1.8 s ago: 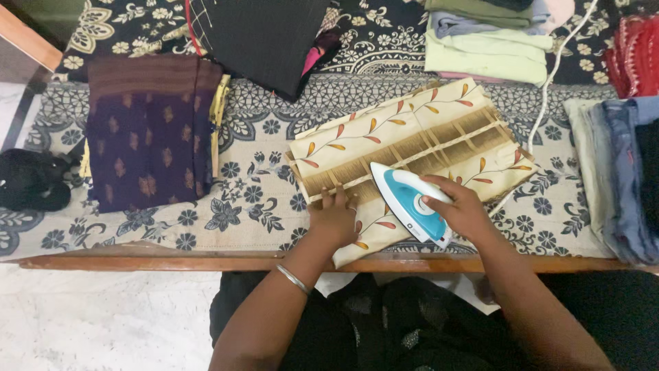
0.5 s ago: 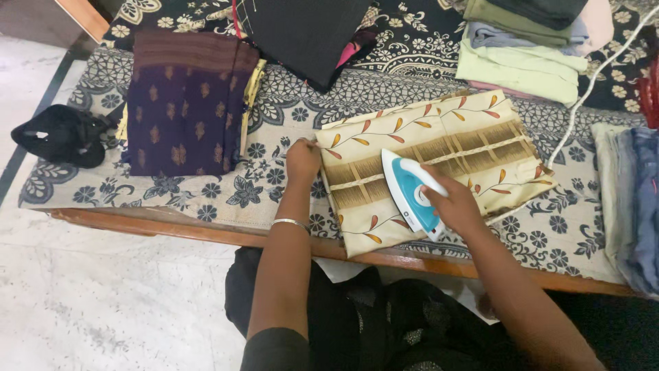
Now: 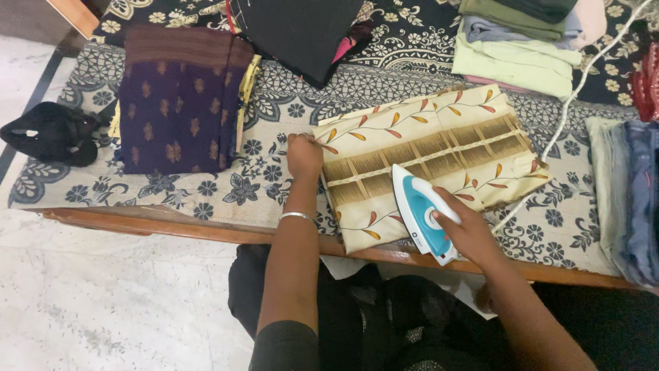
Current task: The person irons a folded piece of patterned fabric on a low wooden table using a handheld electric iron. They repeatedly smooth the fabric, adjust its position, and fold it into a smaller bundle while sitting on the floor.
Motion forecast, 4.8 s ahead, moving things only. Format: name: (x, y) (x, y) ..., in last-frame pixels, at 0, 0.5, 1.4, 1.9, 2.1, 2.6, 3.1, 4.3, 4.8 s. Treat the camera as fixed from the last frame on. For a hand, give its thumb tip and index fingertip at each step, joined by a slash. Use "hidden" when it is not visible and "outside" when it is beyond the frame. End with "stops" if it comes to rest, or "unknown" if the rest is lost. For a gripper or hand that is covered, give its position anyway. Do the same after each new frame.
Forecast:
white and teal electric iron: (427, 213) (402, 195) (375, 174) (369, 213) (357, 199) (354, 186) (353, 171) (388, 157) (399, 168)
left hand: (312, 139)/(311, 140) (335, 154)/(333, 134) (333, 216)/(327, 183) (331, 202)/(324, 188) (337, 202)/(323, 188) (342, 203)/(320, 168) (335, 193)/(324, 174) (351, 194)/(352, 177) (361, 212)/(356, 169)
right hand: (433, 215)/(434, 190) (411, 198)/(413, 170) (381, 179)/(384, 149) (382, 227)/(366, 180) (369, 209)/(360, 166) (362, 192)/(357, 150) (359, 175)/(356, 137) (396, 163)/(401, 133) (413, 175)/(415, 145)

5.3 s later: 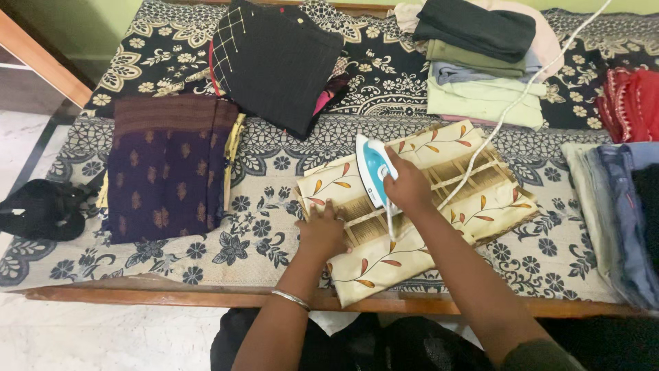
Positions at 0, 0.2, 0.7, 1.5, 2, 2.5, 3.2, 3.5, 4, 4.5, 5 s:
white and teal electric iron: (377, 171) (398, 192) (422, 159) (456, 160) (461, 170) (464, 164) (476, 164) (484, 152) (500, 160) outside outside
left hand: (348, 253)/(342, 210) (347, 251)/(341, 210) (346, 252)/(340, 207) (347, 251)/(343, 206) (343, 254)/(339, 209) (345, 255)/(337, 212) (346, 255)/(335, 212) (345, 252)/(336, 208) (347, 258)/(337, 218) (487, 288)/(471, 242) (639, 358)/(645, 337)
right hand: (386, 176)/(387, 145) (411, 199)/(412, 167) (433, 162)/(436, 134) (469, 162)/(472, 134) (474, 171)/(477, 141) (475, 164)/(480, 135) (490, 166)/(494, 136) (496, 154)/(503, 123) (502, 174)/(514, 166) (629, 262)/outside outside

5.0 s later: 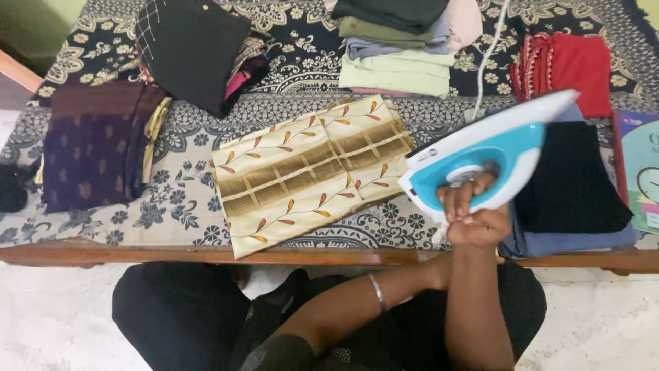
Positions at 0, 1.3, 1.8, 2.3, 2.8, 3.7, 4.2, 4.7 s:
white and teal electric iron: (484, 160) (368, 177) (378, 181) (389, 182) (399, 175) (379, 160) (343, 182) (353, 179)
left hand: (482, 279)/(494, 263) (297, 219)/(295, 198) (293, 218)/(291, 204) (293, 220)/(290, 200) (296, 221)/(281, 189) stops
right hand: (476, 216)/(479, 188) (371, 177)/(379, 152) (384, 183)/(391, 157) (396, 184)/(406, 159) (405, 176)/(416, 152) (383, 164)/(395, 143) (352, 198)/(350, 166) (364, 190)/(365, 162)

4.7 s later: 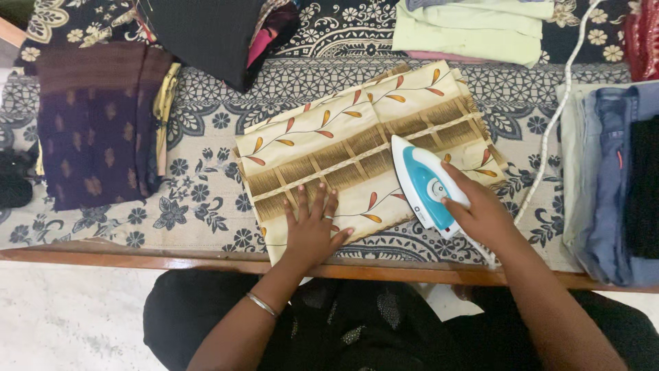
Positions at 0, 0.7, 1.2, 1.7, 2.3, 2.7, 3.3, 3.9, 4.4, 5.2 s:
white and teal electric iron: (428, 185) (443, 191) (439, 165) (462, 190) (462, 172) (479, 193) (501, 165) (417, 210) (406, 199) (423, 195)
right hand: (444, 201)/(445, 163) (456, 208)/(458, 167) (450, 179)/(456, 140) (476, 207)/(481, 166) (475, 191)/(480, 151) (496, 215)/(504, 177) (514, 186)/(531, 147) (437, 226)/(436, 191) (416, 215)/(414, 180) (436, 208)/(437, 171)

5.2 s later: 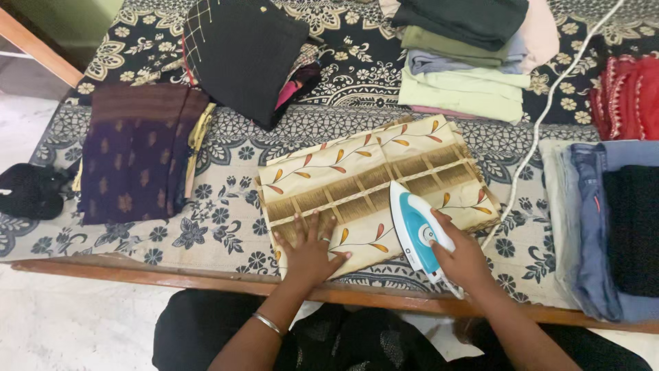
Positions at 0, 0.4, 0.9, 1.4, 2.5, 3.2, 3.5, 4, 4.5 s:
white and teal electric iron: (420, 230) (424, 217) (434, 220) (435, 202) (446, 206) (439, 194) (446, 212) (483, 197) (418, 196)
right hand: (432, 243)/(433, 208) (434, 226)/(437, 194) (447, 232)/(451, 197) (447, 212)/(452, 180) (458, 218)/(464, 188) (447, 203)/(459, 172) (458, 224)/(467, 193) (493, 208)/(508, 177) (433, 201)/(438, 171)

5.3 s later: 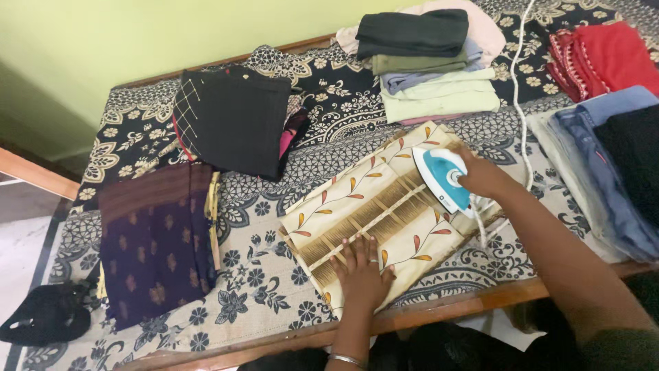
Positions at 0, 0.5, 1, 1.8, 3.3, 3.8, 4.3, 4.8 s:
white and teal electric iron: (445, 180) (437, 166) (449, 163) (453, 157) (433, 152) (448, 182) (490, 214) (491, 173)
right hand: (461, 179)/(455, 150) (454, 165)/(444, 133) (464, 163)/(459, 130) (473, 158)/(466, 125) (451, 155)/(440, 123) (468, 185)/(457, 153) (517, 221)/(498, 181) (514, 175)/(508, 139)

